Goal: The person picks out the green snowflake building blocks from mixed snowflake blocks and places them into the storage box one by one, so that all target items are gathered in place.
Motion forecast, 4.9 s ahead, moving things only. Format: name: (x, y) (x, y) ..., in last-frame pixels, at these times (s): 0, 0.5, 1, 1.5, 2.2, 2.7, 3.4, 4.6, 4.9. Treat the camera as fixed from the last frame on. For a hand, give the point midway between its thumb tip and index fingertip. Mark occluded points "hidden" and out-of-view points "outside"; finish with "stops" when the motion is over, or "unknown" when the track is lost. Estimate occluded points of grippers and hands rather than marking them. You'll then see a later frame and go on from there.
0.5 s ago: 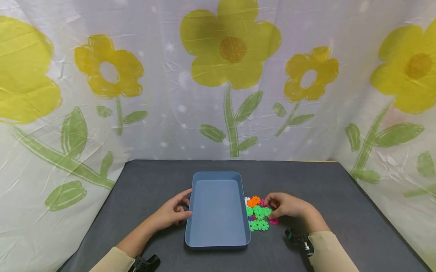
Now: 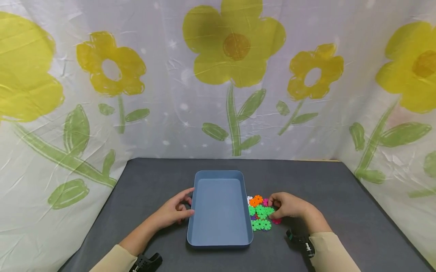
green snowflake block: (270, 211) (270, 210) (275, 196) (268, 184) (241, 188) (219, 202) (200, 229) (197, 240) (197, 240)
right hand: (263, 211) (264, 210) (268, 197) (261, 186) (235, 189) (213, 203) (194, 230) (196, 227) (202, 215)

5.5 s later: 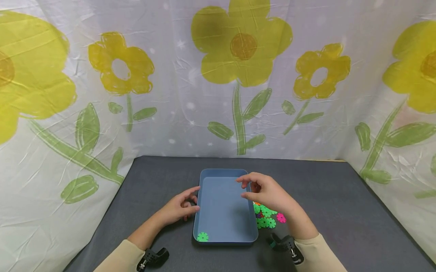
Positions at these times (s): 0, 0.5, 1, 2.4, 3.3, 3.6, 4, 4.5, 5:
green snowflake block: (265, 209) (265, 209) (265, 209) (259, 201) (250, 181) (236, 185) (216, 198) (206, 215) (205, 223)
right hand: (233, 188) (252, 178) (255, 186) (255, 200) (245, 182) (231, 187) (211, 199) (202, 215) (201, 222)

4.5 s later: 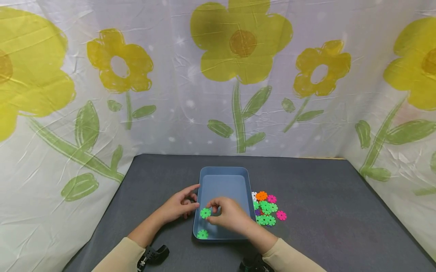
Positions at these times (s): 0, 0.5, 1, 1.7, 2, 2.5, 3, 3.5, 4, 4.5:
right hand: (202, 213) (201, 220) (203, 213) (220, 191) (233, 182) (254, 177) (259, 196) (260, 205) (258, 205) (257, 198)

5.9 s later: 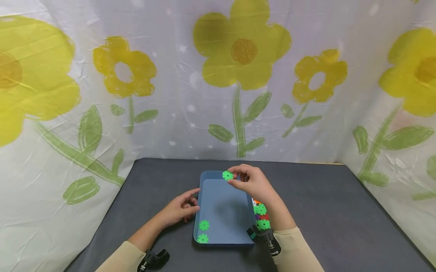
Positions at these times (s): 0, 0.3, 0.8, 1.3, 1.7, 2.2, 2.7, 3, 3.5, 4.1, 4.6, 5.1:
green snowflake block: (228, 175) (214, 184) (206, 207) (205, 213) stops
right hand: (223, 176) (210, 185) (201, 205) (201, 212) (201, 213) (202, 209) (214, 190) (227, 181) (249, 188) (256, 209) (255, 210) (252, 207)

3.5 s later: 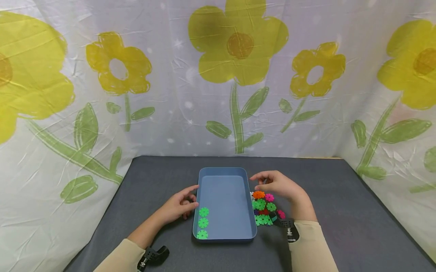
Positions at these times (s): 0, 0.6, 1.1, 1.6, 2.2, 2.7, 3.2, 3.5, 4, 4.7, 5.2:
green snowflake block: (260, 204) (260, 204) (260, 205) (257, 202) (255, 201) (258, 189) (251, 178) (239, 176) (218, 180) (207, 195) (206, 201)
right hand: (247, 184) (255, 205) (254, 205) (250, 203) (249, 202) (253, 189) (245, 180) (234, 177) (213, 182) (202, 195) (202, 199)

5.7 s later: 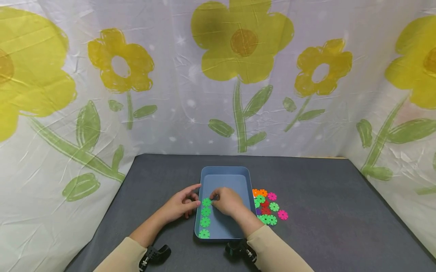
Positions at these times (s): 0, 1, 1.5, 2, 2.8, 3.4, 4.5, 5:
green snowflake block: (260, 199) (260, 199) (260, 199) (260, 199) (260, 199) (259, 198) (257, 177) (244, 174)
right hand: (207, 200) (230, 178) (251, 174) (257, 189) (254, 197) (253, 198) (250, 178) (237, 175)

